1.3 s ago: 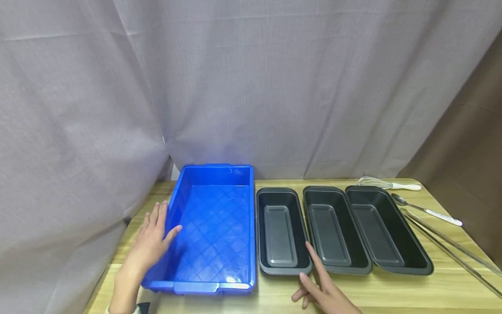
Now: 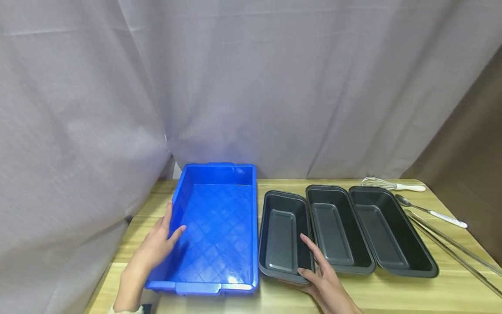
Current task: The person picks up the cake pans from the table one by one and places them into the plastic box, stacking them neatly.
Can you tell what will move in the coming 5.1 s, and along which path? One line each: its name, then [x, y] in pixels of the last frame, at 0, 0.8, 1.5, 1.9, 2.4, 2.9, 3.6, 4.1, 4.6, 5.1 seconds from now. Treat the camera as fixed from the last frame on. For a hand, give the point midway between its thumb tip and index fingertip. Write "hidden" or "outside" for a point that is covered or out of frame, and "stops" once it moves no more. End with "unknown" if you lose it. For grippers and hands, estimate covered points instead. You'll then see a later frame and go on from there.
dark metal loaf pan: [285, 236] [291, 227] [248, 215] [230, 216] [214, 214] [209, 210] [208, 215] stops
right hand: [307, 251] [313, 252] [269, 239] [250, 236] [230, 230] [223, 227] [227, 234] [231, 224] [300, 236] [323, 257]

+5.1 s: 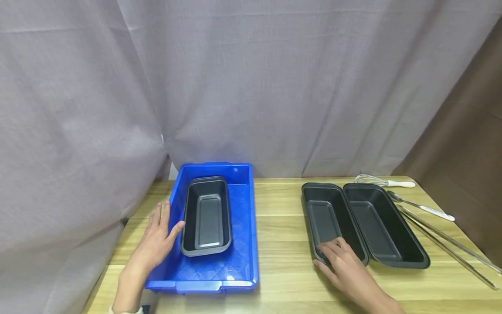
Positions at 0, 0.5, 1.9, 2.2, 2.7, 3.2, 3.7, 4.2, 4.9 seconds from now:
dark metal loaf pan: [333, 222] [325, 225] [318, 225] [317, 225] [311, 224] [298, 217] [280, 208] [255, 203] [217, 211]
right hand: [321, 253] [332, 245] [340, 232] [340, 233] [332, 237] [320, 230] [303, 224] [278, 219] [238, 220]

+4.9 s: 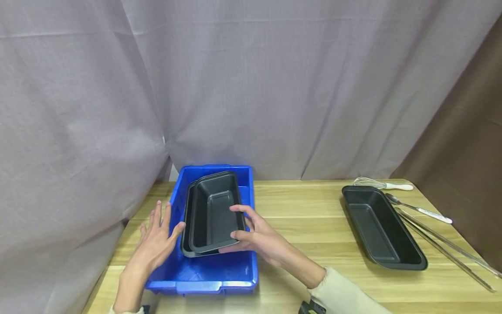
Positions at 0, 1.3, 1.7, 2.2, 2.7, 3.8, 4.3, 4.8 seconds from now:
dark metal loaf pan: [217, 212] [206, 215] stops
right hand: [239, 221] [222, 226] [227, 226] [227, 225] [296, 209] [407, 235] [407, 240] [414, 238]

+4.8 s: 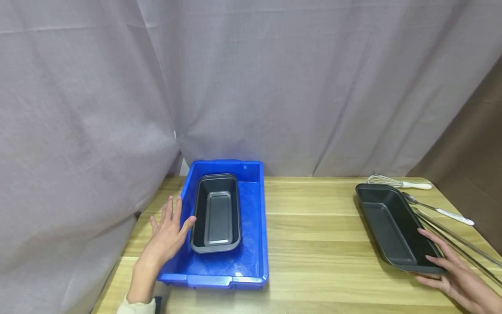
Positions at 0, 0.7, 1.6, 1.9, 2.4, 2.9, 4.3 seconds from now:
dark metal loaf pan: [398, 228] [387, 230] [336, 211] [313, 204] [267, 197] [235, 207] [214, 211]
right hand: [433, 240] [410, 250] [359, 232] [335, 223] [289, 217] [255, 221] [229, 221]

